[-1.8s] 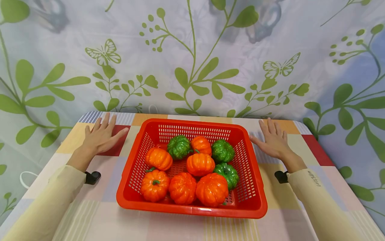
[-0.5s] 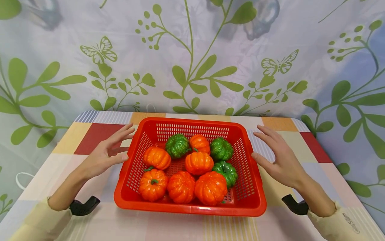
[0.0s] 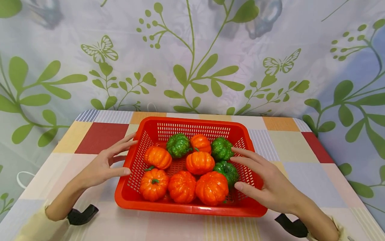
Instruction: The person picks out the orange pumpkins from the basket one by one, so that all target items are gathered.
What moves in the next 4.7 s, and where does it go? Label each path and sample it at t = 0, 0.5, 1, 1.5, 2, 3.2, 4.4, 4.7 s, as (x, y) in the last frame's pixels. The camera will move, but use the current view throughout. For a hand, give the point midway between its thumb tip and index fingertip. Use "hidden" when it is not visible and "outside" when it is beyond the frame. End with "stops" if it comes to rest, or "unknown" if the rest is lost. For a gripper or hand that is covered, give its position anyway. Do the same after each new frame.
orange pumpkin: (212, 188) (212, 188) (212, 188) (211, 188) (212, 187) (219, 179) (254, 168) (261, 167)
right hand: (235, 173) (218, 191) (215, 189) (215, 189) (218, 191) (225, 182) (259, 168) (263, 169)

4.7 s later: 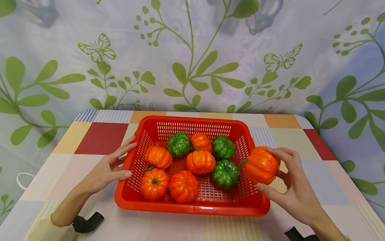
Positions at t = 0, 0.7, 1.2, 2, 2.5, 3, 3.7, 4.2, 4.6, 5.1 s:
orange pumpkin: (262, 166) (276, 161) (284, 161) (275, 156) (270, 153) stops
right hand: (265, 168) (280, 161) (290, 162) (281, 156) (276, 155) (276, 155) (274, 151) (275, 151) (277, 150) (283, 147)

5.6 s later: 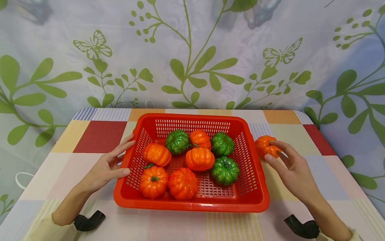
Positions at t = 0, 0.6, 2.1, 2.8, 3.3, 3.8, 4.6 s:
right hand: (270, 150) (242, 160) (205, 164) stops

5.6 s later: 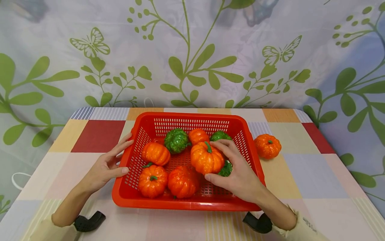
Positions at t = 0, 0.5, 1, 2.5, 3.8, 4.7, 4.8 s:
orange pumpkin: (207, 158) (209, 159) (216, 157) (277, 159) (301, 149) (294, 149) (294, 149)
right hand: (209, 160) (209, 161) (216, 158) (275, 160) (303, 146) (295, 147) (295, 147)

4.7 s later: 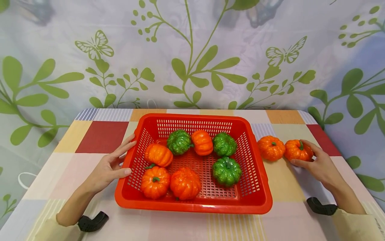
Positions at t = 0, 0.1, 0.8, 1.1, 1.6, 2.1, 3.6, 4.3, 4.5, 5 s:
right hand: (299, 149) (299, 149) (298, 150) (302, 148) (290, 142) (254, 145) (202, 142) (204, 143) (204, 144) (202, 140)

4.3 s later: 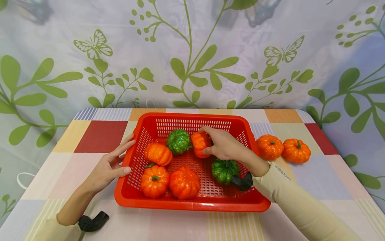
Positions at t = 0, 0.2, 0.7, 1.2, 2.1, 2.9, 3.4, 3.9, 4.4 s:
orange pumpkin: (202, 144) (202, 145) (201, 143) (200, 141) (197, 140) (205, 145) (213, 146) (218, 148) (234, 149)
right hand: (203, 142) (203, 143) (201, 139) (199, 136) (201, 138) (207, 144) (211, 148) (220, 150) (234, 152)

